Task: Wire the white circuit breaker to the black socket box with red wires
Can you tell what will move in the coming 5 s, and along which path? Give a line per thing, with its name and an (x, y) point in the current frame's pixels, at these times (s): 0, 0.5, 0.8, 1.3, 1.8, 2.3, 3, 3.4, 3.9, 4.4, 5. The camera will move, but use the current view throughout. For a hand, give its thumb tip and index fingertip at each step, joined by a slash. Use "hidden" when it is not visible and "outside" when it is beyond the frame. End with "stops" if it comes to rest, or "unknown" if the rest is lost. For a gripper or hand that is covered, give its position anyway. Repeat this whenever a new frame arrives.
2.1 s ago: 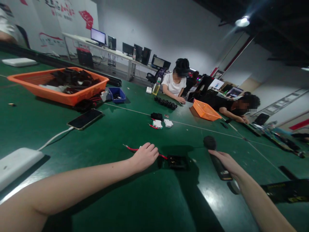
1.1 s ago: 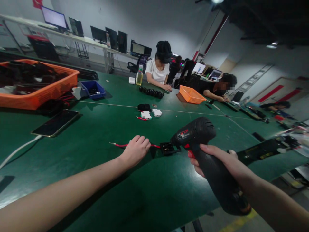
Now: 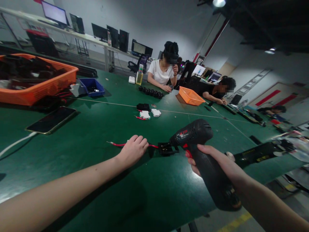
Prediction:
black cordless drill: (203, 155) (204, 154) (202, 155) (202, 154) (201, 155) (199, 152) (201, 154) (205, 155) (205, 158) (208, 146) (192, 141)
right hand: (193, 145)/(188, 154) (194, 145)/(189, 153) (192, 145)/(187, 152) (192, 145)/(187, 154) (190, 144)/(185, 154) (190, 143)/(185, 154) (191, 145)/(187, 154) (195, 144)/(189, 153) (196, 144)/(191, 154) (198, 139)/(198, 144) (187, 140)/(194, 138)

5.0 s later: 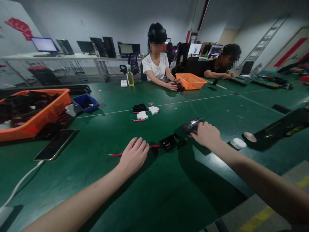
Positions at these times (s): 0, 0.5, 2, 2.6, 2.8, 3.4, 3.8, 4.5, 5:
left hand: (147, 151)/(149, 145) (156, 180)/(151, 182) (159, 185)/(153, 185) (160, 189)/(154, 189) (159, 189)/(153, 190) (162, 200)/(153, 200) (163, 199)/(154, 199) (163, 196)/(155, 197) (162, 194)/(155, 197)
right hand: (191, 132)/(199, 127) (163, 176)/(170, 178) (164, 174)/(152, 165) (164, 177)/(152, 169) (164, 177)/(150, 171) (167, 188)/(149, 179) (167, 186)/(149, 176) (165, 182)/(150, 177) (167, 183)/(151, 174)

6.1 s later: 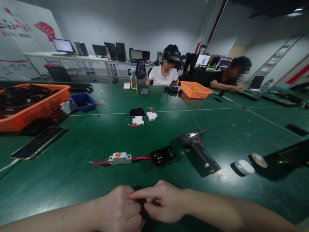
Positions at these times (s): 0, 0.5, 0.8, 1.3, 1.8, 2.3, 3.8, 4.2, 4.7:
left hand: (142, 219)/(130, 225) outside (137, 228)/(126, 229) (138, 231)/(127, 230) outside/(127, 230) outside/(129, 230) (141, 231)/(129, 228) stops
right hand: (148, 210)/(129, 196) (148, 215)/(130, 209) (147, 217)/(128, 203) (148, 214)/(130, 203) (147, 219)/(127, 203) (148, 216)/(128, 203) (147, 215)/(128, 200) (149, 215)/(131, 204) (146, 222)/(127, 203)

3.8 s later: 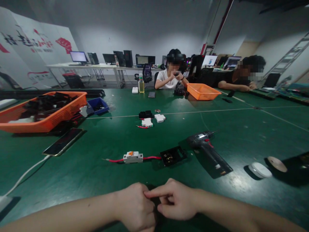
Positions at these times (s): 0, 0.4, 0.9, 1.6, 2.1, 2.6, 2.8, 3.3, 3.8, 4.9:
wired breaker and socket box assembly: (149, 158) (149, 158) (149, 158) (152, 158) (155, 158) (152, 156) (151, 156) (149, 156) (147, 156) (99, 146)
left hand: (155, 225)/(144, 221) (154, 225)/(144, 221) (155, 226)/(145, 220) (162, 166)/(167, 160) (159, 165)/(165, 158) (160, 167)/(165, 154) (163, 166)/(164, 155) (163, 163)/(164, 153) (163, 161)/(162, 152) (112, 135)/(106, 137)
right hand: (161, 210)/(143, 195) (162, 210)/(145, 199) (160, 216)/(142, 197) (161, 212)/(158, 213) stops

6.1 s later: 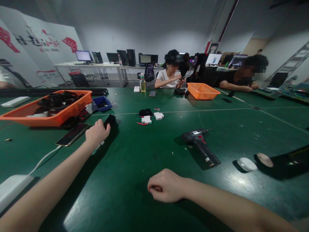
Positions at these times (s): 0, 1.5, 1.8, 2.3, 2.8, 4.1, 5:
short red wire: (142, 124) (139, 124) (141, 139) (149, 163) stops
white circuit breaker: (146, 119) (146, 119) (146, 119) (146, 119) (146, 119) (161, 142) (165, 155)
left hand: (110, 125)/(103, 124) (110, 127)/(112, 118) (110, 126)/(112, 118) (110, 127)/(111, 118) (109, 126)/(110, 117) (109, 128)/(103, 119) (109, 129)/(109, 118)
right hand: (153, 193)/(151, 194) (141, 124)/(142, 125) (142, 141)/(144, 140) (152, 164)/(152, 165) (151, 149)/(151, 146) (164, 146)/(161, 142) (168, 163)/(165, 153)

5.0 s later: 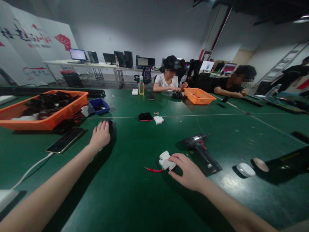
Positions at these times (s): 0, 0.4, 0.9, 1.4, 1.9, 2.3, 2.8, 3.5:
short red wire: (146, 121) (146, 121) (142, 121) (148, 160) (156, 186) stops
black socket box: (145, 116) (145, 116) (145, 116) (145, 116) (145, 116) (144, 116) (143, 118) (151, 153)
right hand: (172, 170)/(168, 160) (150, 125)/(150, 124) (144, 123)/(144, 119) (150, 163)/(150, 161) (150, 155)/(150, 152) (148, 121)/(147, 113) (144, 119)/(144, 114) (153, 156)/(149, 147)

